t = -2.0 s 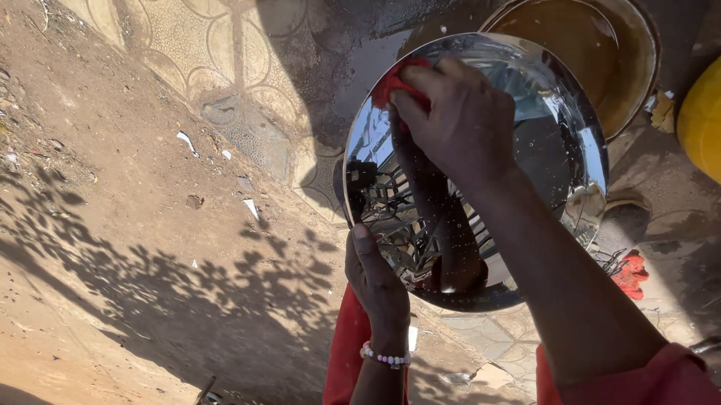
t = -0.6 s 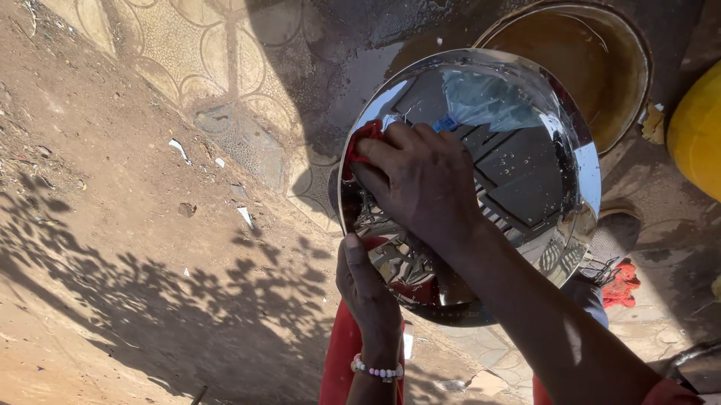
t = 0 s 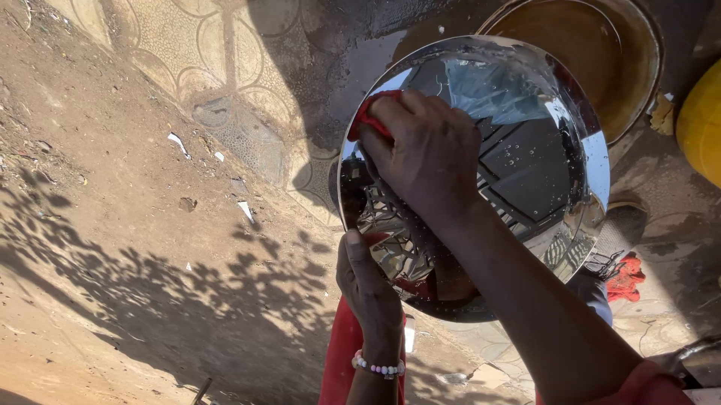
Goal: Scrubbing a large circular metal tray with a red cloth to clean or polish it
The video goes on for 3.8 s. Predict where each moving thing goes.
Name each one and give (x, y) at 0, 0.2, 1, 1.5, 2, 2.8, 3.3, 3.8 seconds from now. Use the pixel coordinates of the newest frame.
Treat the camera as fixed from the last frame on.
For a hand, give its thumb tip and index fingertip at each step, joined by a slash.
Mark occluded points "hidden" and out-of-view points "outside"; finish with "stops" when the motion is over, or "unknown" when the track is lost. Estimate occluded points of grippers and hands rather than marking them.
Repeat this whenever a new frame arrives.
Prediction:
round shiny metal tray: (473, 178) (474, 176) (470, 176) (472, 180) (473, 181) (479, 173) (470, 159) (471, 159)
red cleaning cloth: (373, 113) (402, 79) (359, 149) (535, 97) (481, 68) (569, 125) (537, 75) (481, 41)
left hand: (348, 240)/(386, 240) (352, 241)/(387, 241) (344, 235)/(377, 224) (350, 240)/(380, 249) (352, 240)/(380, 252) (382, 250)/(362, 214) (365, 236)/(336, 205) (371, 237)/(337, 208)
right hand: (368, 126)/(379, 117) (396, 90)/(409, 74) (352, 166)/(350, 142) (533, 100)/(543, 91) (474, 77)/(490, 54) (591, 120)/(588, 117) (528, 90)/(546, 71) (454, 78)/(470, 57)

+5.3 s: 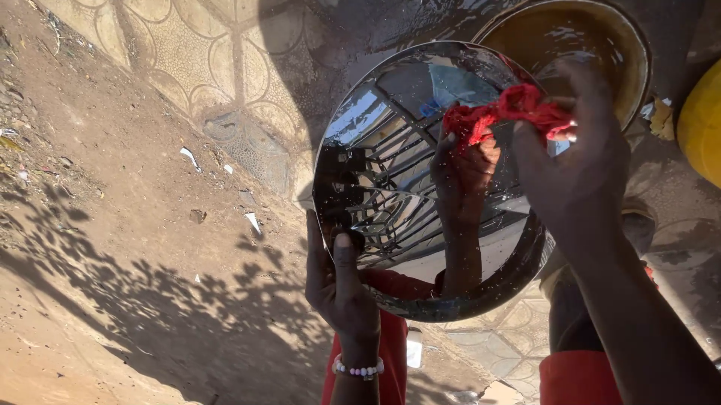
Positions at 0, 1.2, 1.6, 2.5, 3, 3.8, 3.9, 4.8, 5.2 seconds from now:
round shiny metal tray: (439, 180) (441, 176) (441, 173) (439, 174) (437, 170) (436, 165) stops
red cleaning cloth: (509, 115) (498, 81) (420, 62) (473, 59) (446, 53) (420, 51) (378, 71) (475, 52) (515, 154)
left hand: (343, 241)/(310, 217) (338, 233)/(306, 206) (342, 233)/(308, 205) (339, 234)/(308, 205) (336, 231)/(305, 204) (338, 227)/(307, 198) (336, 226)/(308, 195) (338, 221)/(311, 191) (335, 219)/(309, 188)
right hand: (527, 123)/(560, 66) (481, 104)/(506, 84) (380, 94)/(392, 68) (472, 69)/(487, 57) (444, 54)/(458, 42) (378, 99)/(414, 48) (359, 120)/(375, 67) (470, 77)/(490, 48) (517, 140)/(530, 141)

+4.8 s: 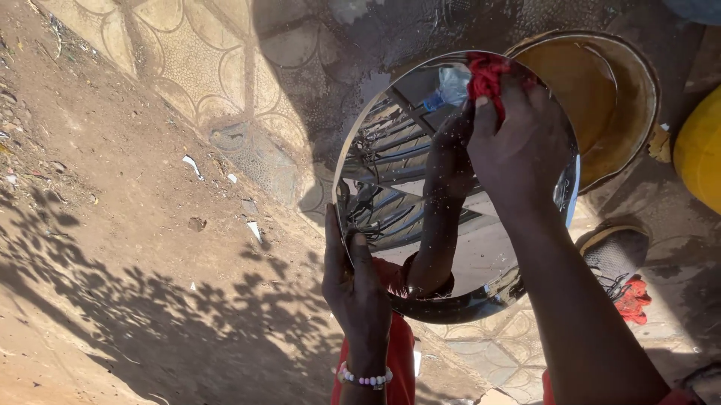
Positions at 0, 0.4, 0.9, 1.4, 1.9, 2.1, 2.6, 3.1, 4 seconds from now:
red cleaning cloth: (490, 81) (524, 177) (516, 195) (520, 189) (519, 197) (518, 195) (513, 196) stops
right hand: (485, 104)/(504, 77) (526, 163)/(539, 165) (540, 107)/(538, 111) (604, 121)/(588, 113) (541, 127)/(538, 100) (537, 101)/(535, 104) (530, 106)/(535, 98) (512, 106)/(511, 88) (513, 108)/(524, 91)

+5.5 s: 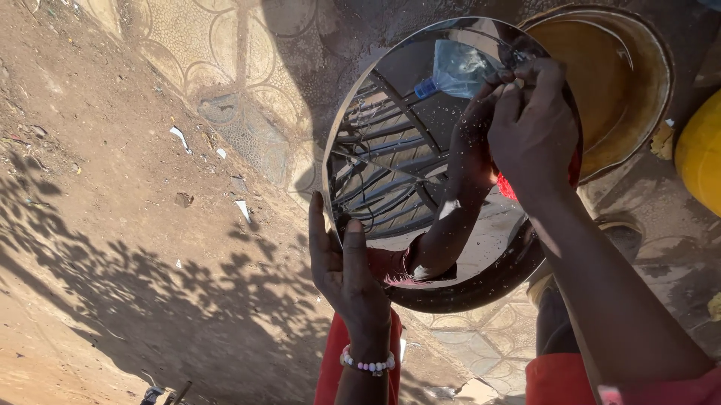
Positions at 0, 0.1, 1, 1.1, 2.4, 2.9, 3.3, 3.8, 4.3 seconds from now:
red cleaning cloth: (507, 186) (500, 182) (569, 169) (568, 169) (509, 186) (504, 183) (505, 185) (506, 187) (500, 187)
left hand: (352, 227)/(317, 195) (353, 228)/(322, 196) (351, 226)/(332, 201) stops
right hand: (515, 88)/(525, 71) (515, 92)/(535, 61) (514, 92)/(530, 55) (513, 92)/(523, 52) (514, 91)/(520, 73) (516, 92)/(527, 57) (512, 92)/(519, 50) (515, 94)/(528, 57) (515, 90)/(526, 53)

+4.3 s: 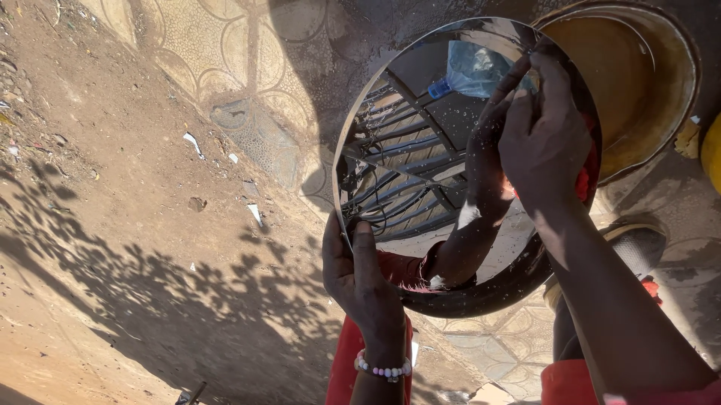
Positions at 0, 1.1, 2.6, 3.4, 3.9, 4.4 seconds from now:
red cleaning cloth: (513, 191) (522, 188) (520, 191) (544, 169) (520, 75) (541, 89)
right hand: (526, 93)/(538, 55) (530, 92)/(525, 70) (528, 91)/(529, 50) (548, 167)/(558, 143) (510, 105)/(516, 59) (535, 118)/(543, 87)

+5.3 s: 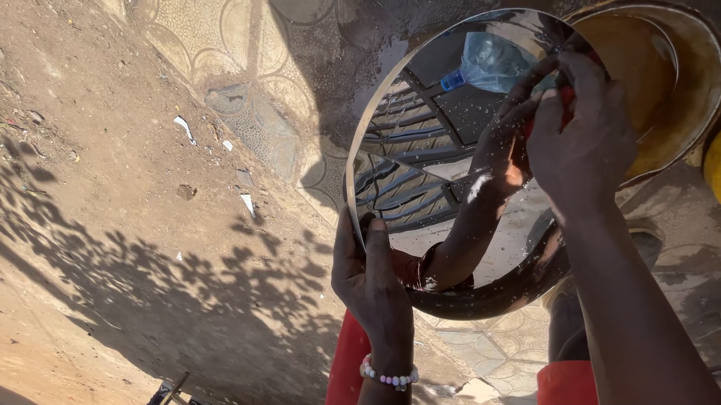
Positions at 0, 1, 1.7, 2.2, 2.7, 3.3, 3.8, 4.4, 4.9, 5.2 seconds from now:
red cleaning cloth: (533, 129) (535, 129) (534, 157) (537, 158) (534, 156) (537, 157) (533, 159) (534, 157) (533, 156) (550, 154)
right hand: (553, 94)/(569, 57) (549, 93)/(557, 59) (559, 121)/(573, 89) (560, 110)/(572, 90) (558, 109)/(570, 75) (556, 112)/(568, 80) (557, 113)/(568, 79) (559, 113)/(565, 85) (560, 114)/(570, 78) (584, 104)/(590, 86)

